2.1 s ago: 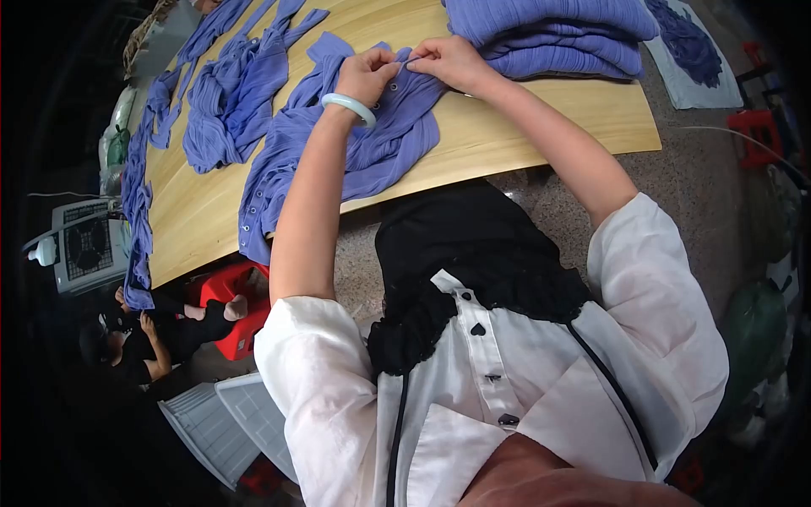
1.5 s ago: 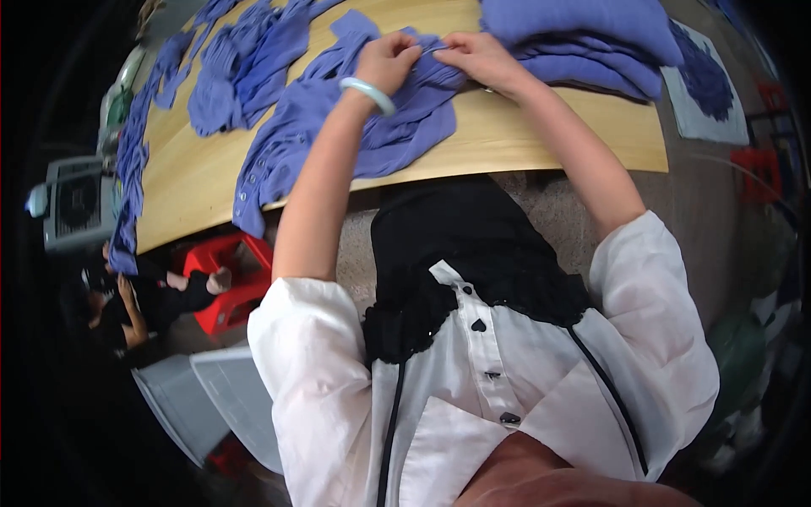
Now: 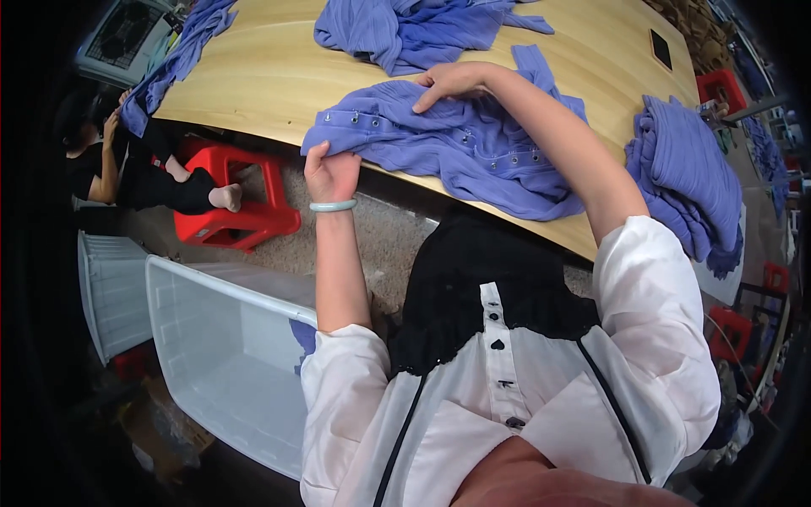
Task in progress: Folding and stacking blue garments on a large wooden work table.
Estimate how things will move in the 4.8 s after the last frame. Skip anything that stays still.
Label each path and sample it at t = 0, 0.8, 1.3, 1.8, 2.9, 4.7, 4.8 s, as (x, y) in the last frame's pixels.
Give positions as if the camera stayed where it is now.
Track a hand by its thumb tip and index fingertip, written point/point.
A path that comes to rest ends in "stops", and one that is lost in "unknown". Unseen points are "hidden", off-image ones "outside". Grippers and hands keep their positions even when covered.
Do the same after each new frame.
blue button-up shirt: (450, 139) (546, 99) (530, 111) (513, 124) (514, 147) (530, 100) (532, 100)
left hand: (328, 139)/(331, 112) (435, 51)/(436, 46) unknown
right hand: (419, 113)/(410, 108) outside unknown

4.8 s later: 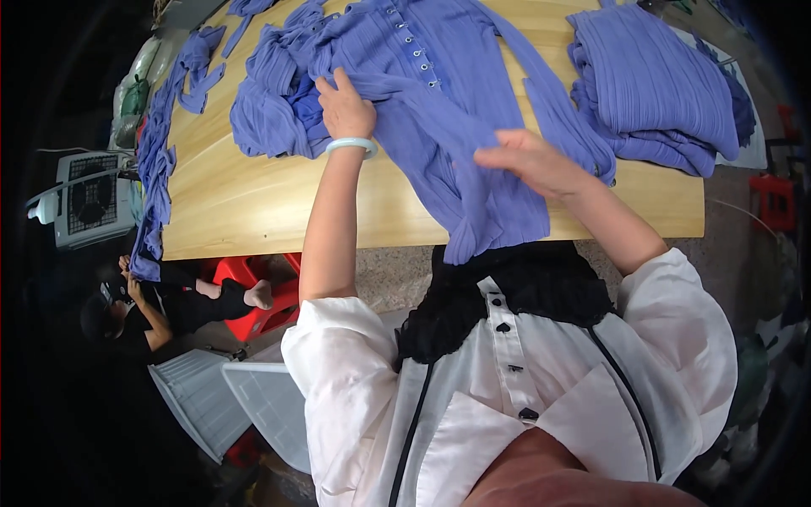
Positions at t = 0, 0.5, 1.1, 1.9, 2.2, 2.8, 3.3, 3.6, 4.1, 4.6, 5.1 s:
blue button-up shirt: (437, 114) (443, 122) (442, 120) (455, 154) (453, 166) (450, 143) (460, 147) (459, 152) (455, 139) (459, 115) (465, 123)
left hand: (358, 100)/(338, 71) (364, 98)/(337, 67) (349, 67)/(338, 44) (446, 217)/(435, 229) (374, 234)/(368, 234) (477, 191)/(461, 181) (500, 212)/(492, 185) (482, 216)/(486, 189) (525, 223)/(530, 181) (425, 108)/(432, 111) (444, 139)/(408, 123)
right hand: (482, 153)/(470, 160) (604, 52)/(599, 65) (531, 127)/(506, 105) (499, 136)/(482, 133) (491, 136)/(474, 134) (489, 171)/(479, 167) (511, 237)/(498, 230) (536, 245)/(531, 256) (568, 240)/(557, 234) (505, 173)/(479, 141) (606, 158)/(616, 146)

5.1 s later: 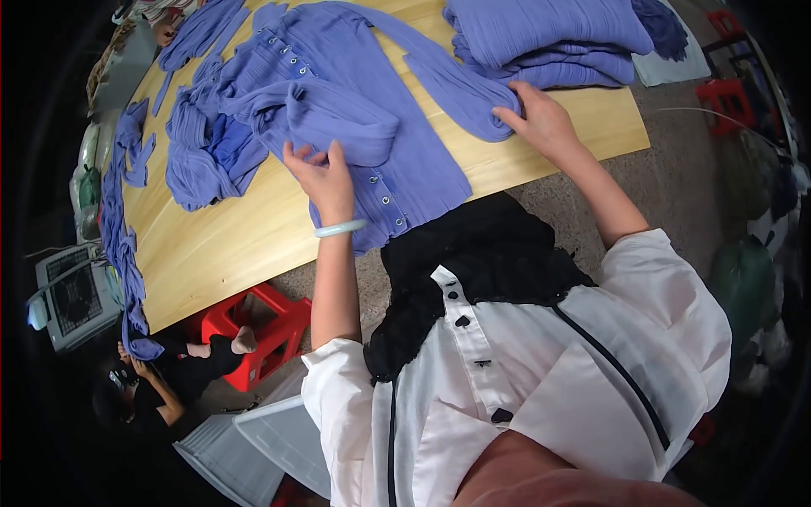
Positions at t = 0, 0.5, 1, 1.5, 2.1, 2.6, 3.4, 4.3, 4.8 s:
blue button-up shirt: (355, 120) (330, 70) (339, 124) (342, 117) (359, 140) (351, 139) (356, 172) (353, 134) (351, 141)
left hand: (343, 142)/(309, 139) (302, 138)/(342, 115) (318, 179)/(332, 162) (255, 158)/(261, 156) (291, 172)/(304, 168) (287, 159)/(278, 149) (278, 158)/(295, 147) (325, 148)/(317, 150) (314, 183)/(305, 202)
right hand: (508, 103)/(515, 87) (330, 128)/(317, 106) (358, 66)/(363, 69) (348, 11)/(345, 15) (357, 28)/(350, 26) (361, 235)/(350, 205) (274, 128)/(266, 149) (348, 48)/(334, 61) (344, 109)/(334, 99)

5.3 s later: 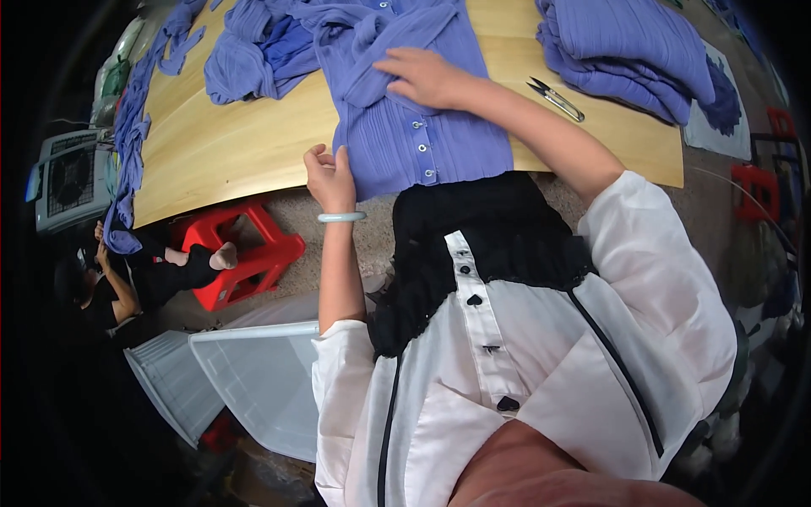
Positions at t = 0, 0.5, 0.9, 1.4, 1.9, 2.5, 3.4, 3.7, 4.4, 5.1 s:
blue button-up shirt: (405, 101) (399, 74) (391, 64) (399, 88) (409, 91) (402, 58) outside outside (627, 21) (627, 21)
blue button-up shirt: (253, 51) (253, 51) (253, 51) (253, 51) (253, 51) (253, 51) (253, 51) (253, 51) (253, 51) (272, 26)
left hand: (339, 152)/(325, 151) (368, 179)/(366, 149) (364, 186)/(362, 150) (349, 200)/(344, 200) (293, 145)/(307, 155) (336, 52)/(304, 86) outside outside (461, 6)/outside (271, 9)/(262, 7)
right hand: (397, 86)/(381, 66) (491, 128)/(453, 105) (469, 105)/(419, 99) (490, 135)/(453, 129) (478, 110)/(462, 111) (456, 21)/(482, 7) outside unknown

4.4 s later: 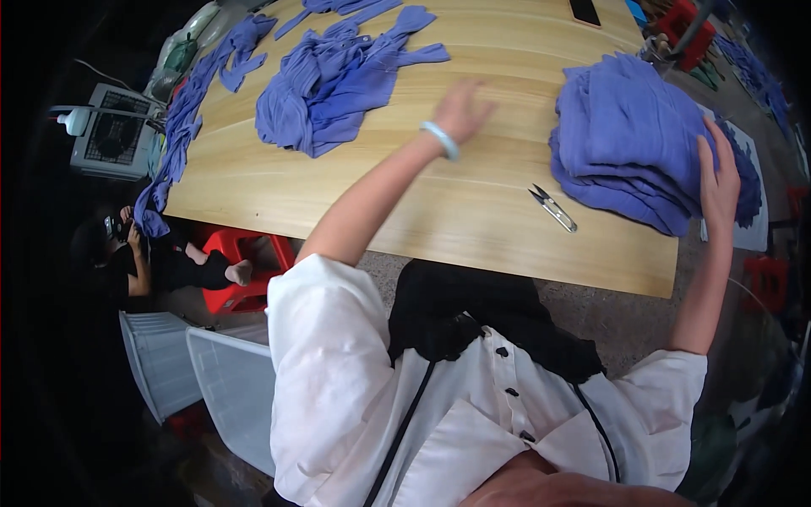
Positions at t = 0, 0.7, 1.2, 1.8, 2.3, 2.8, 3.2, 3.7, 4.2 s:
blue button-up shirt: (317, 86) (321, 85) (274, 31) (356, 162) (397, 167) (380, 143) (400, 125) (366, 150) (387, 165)
left hand: (482, 104)/(469, 83) (324, 64)/(317, 59) (187, 1)/(183, 2) (467, 200)/(468, 188) (476, 289)/(478, 287) (307, 162)/(310, 160) (330, 131)/(332, 131) (288, 142)/(309, 146) (342, 138)/(326, 134)
right hand: (689, 136)/(692, 119) (479, 233)/(475, 226) (478, 228)/(474, 224) (488, 147)/(479, 149) (378, 149)/(392, 143) (347, 164)/(345, 155) (362, 155)/(373, 139) (330, 244)/(332, 237) (364, 271)/(365, 267)

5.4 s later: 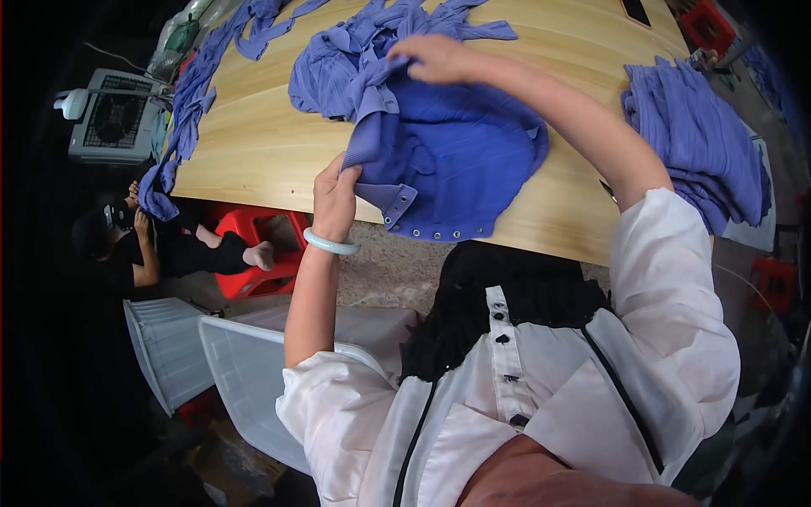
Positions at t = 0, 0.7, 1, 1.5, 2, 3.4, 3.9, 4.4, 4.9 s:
blue button-up shirt: (450, 152) (379, 100) (460, 83) (442, 86) (420, 28) (432, 141) (458, 137) (464, 148) (468, 149)
left hand: (357, 166)/(366, 150) (268, 46)/(271, 44) (186, 11)/(192, 11) unknown

